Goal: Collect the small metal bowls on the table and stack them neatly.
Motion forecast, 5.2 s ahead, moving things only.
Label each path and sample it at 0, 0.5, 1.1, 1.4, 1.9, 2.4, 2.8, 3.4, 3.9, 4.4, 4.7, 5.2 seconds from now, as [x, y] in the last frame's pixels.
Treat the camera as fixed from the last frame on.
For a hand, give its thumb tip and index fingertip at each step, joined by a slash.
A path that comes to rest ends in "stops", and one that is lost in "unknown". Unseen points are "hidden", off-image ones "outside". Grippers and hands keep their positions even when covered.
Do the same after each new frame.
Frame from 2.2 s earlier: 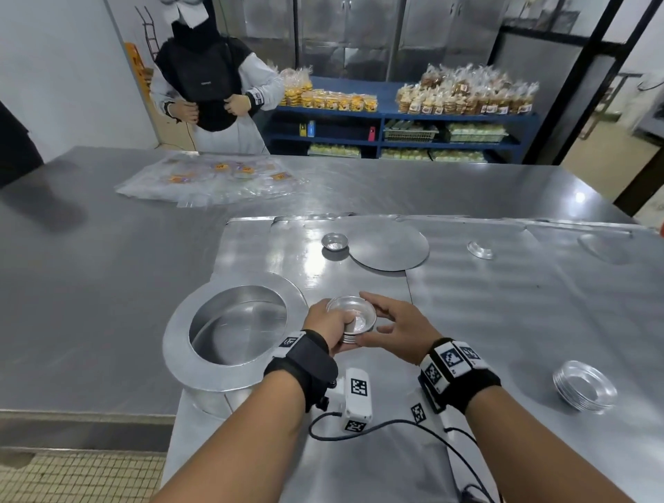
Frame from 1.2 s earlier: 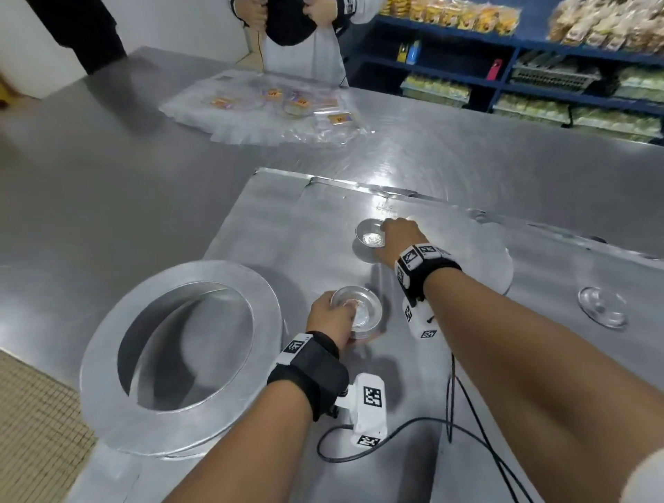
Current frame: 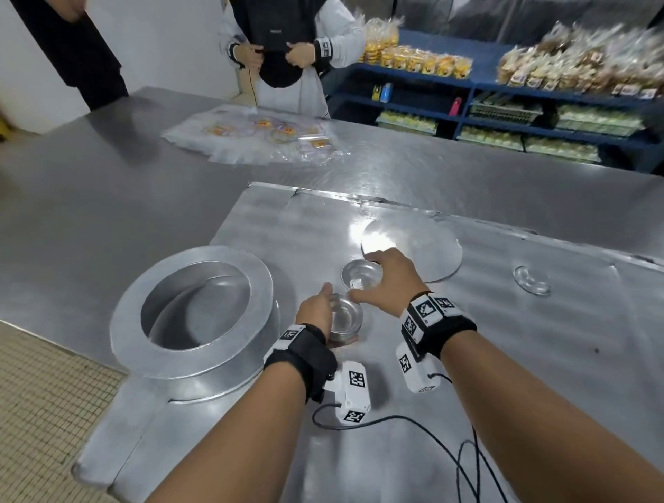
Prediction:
stack of small metal bowls: [342, 317] [359, 359] [411, 356] [448, 333] [464, 310] [463, 320] [447, 336] [416, 400] [429, 419] [484, 450] [508, 458] [507, 451]
small metal bowl: [361, 275] [360, 352] hidden hidden hidden hidden hidden hidden hidden hidden hidden hidden
small metal bowl: [531, 280] [531, 280] [531, 280] [531, 280] [530, 274] [530, 281] [504, 276] [436, 369] [432, 414] hidden hidden hidden
left hand: [336, 281]/[346, 301] [361, 359]/[360, 348] [408, 361]/[413, 345] [455, 333]/[446, 322] [469, 309]/[462, 301] [466, 319]/[462, 311] [456, 332]/[446, 332] [436, 345]/[431, 360] [426, 419]/[433, 404] [486, 455]/[494, 445] [496, 467]/[520, 454] [493, 461]/[513, 443]
right hand: [348, 295]/[367, 256] [346, 385]/[364, 326] [452, 367]/[453, 321] [511, 307]/[523, 293] [515, 281]/[537, 274] [521, 288]/[549, 272] [490, 287]/[516, 258] [418, 403]/[462, 367] [422, 469]/[459, 414] [540, 498]/[539, 462] [602, 491]/[608, 465] outside

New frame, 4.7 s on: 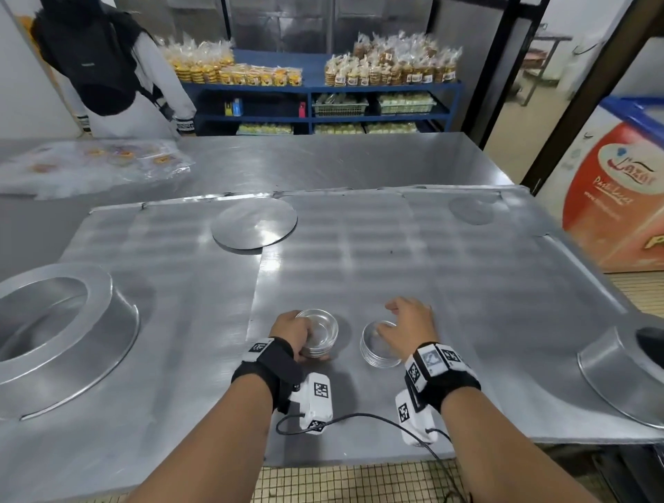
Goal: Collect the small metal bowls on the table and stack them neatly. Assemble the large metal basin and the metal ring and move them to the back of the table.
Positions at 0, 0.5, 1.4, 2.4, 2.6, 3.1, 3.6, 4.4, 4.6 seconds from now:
stack of small metal bowls: [316, 331] [319, 329] [343, 231] [332, 176] stops
stack of small metal bowls: [381, 343] [380, 342] [385, 223] [361, 175] stops
left hand: [308, 338]/[320, 323] [309, 338]/[321, 321] [337, 239]/[339, 222] [330, 177]/[330, 172] [338, 170]/[332, 176] [334, 169]/[332, 171] [332, 178]/[333, 182] [91, 313]/[89, 312] outside
right hand: [376, 326]/[382, 311] [383, 343]/[387, 335] [386, 223]/[394, 218] [363, 177]/[369, 179] [361, 176]/[369, 179] [371, 173]/[374, 172] [370, 176]/[370, 178] [171, 299]/[184, 300] [105, 302]/[125, 298]

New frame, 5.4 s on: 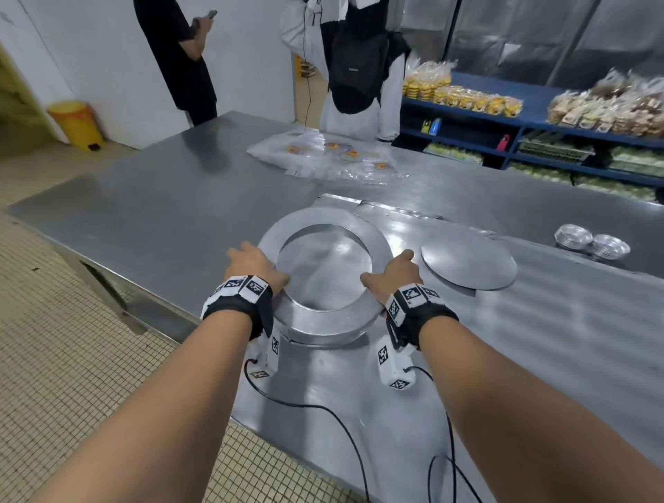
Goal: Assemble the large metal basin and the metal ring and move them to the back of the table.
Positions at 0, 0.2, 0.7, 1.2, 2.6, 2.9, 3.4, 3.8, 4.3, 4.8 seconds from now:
large metal pan ring: [325, 273] [373, 267] [554, 318] [644, 430] [574, 469] [573, 491] stops
large flat metal disc: [468, 260] [468, 260] [468, 260] [468, 260] [468, 260] [468, 260] [468, 260] [468, 260] [466, 257] [478, 239]
left hand: [284, 279]/[250, 257] [340, 270]/[293, 255] [508, 307]/[514, 327] [634, 390]/[653, 404] [560, 475]/[542, 440] [548, 404]/[521, 384] [476, 269]/[466, 258] [460, 265]/[437, 245] [452, 275]/[435, 238] [459, 244]/[432, 225]
right hand: [366, 278]/[398, 261] [431, 288]/[470, 273] outside outside outside outside [564, 276]/[585, 280] [503, 269]/[521, 272] [488, 261]/[510, 267] [503, 241]/[542, 236]

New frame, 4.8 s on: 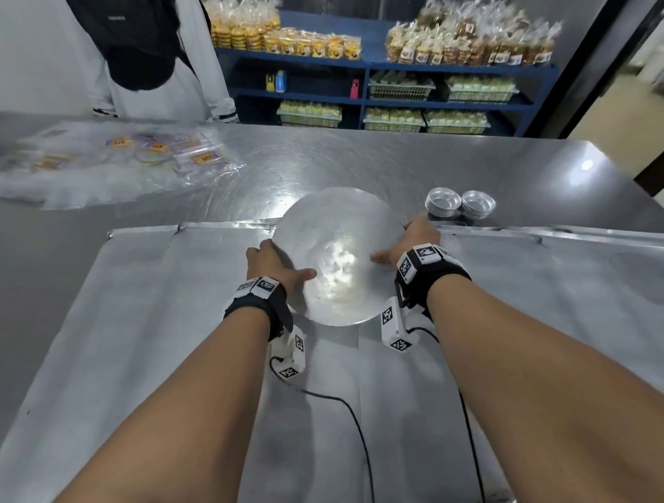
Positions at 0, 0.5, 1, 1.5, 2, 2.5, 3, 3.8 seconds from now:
large metal pan ring: outside outside outside outside outside outside outside [598, 384]
large flat metal disc: [339, 256] [453, 277] outside outside outside outside outside outside
left hand: [317, 272]/[276, 250] [420, 302]/[334, 263] outside/[524, 458] outside outside outside outside [538, 377]/[524, 371]
right hand: [369, 255]/[411, 230] [508, 278]/[565, 234] outside outside outside outside outside outside

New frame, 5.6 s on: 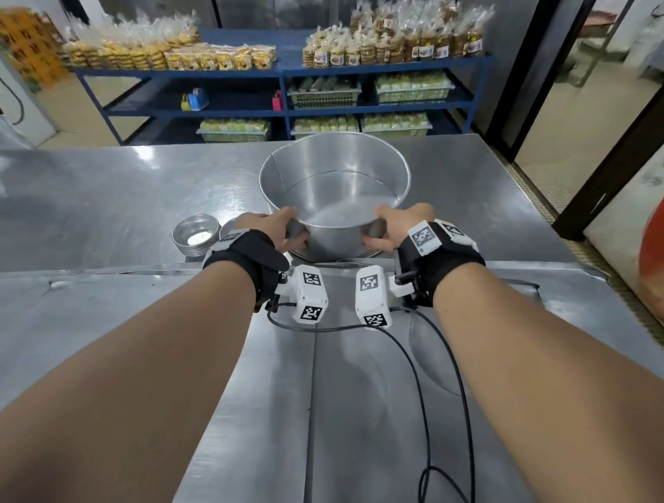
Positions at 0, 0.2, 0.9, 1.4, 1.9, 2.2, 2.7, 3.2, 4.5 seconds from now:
left hand: [301, 209]/[289, 221] [301, 208]/[290, 222] [337, 428]/[334, 377] unknown
right hand: [374, 214]/[379, 224] [371, 212]/[378, 223] [377, 412]/[375, 451] unknown

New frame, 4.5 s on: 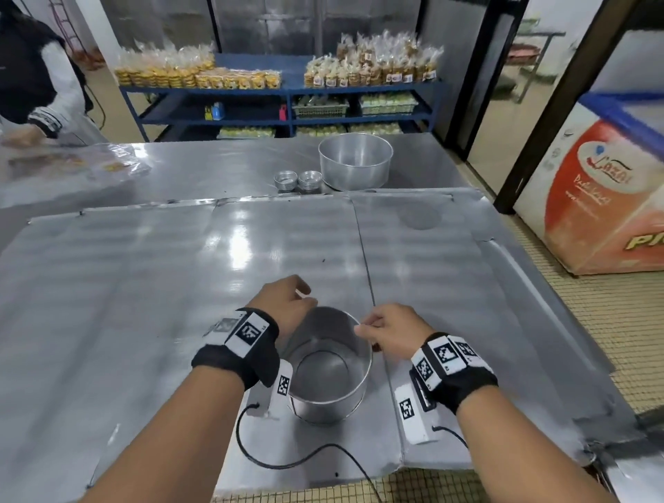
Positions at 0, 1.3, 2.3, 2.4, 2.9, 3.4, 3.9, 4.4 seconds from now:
small flat metal disc: [419, 215] [419, 215] [423, 188] [420, 184] [369, 230] [325, 333] [323, 365] [323, 374]
left hand: [316, 296]/[311, 288] [422, 220]/[398, 211] [412, 185]/[398, 172] [408, 180]/[394, 164] [357, 234]/[343, 209] [294, 320]/[299, 307] [297, 346]/[304, 342] [291, 338]/[283, 318]
right hand: [355, 327]/[362, 333] [428, 224]/[439, 213] [433, 189]/[450, 175] [430, 186]/[448, 170] [383, 232]/[400, 207] [352, 301]/[349, 296] [341, 340]/[334, 342] [359, 342]/[354, 313]

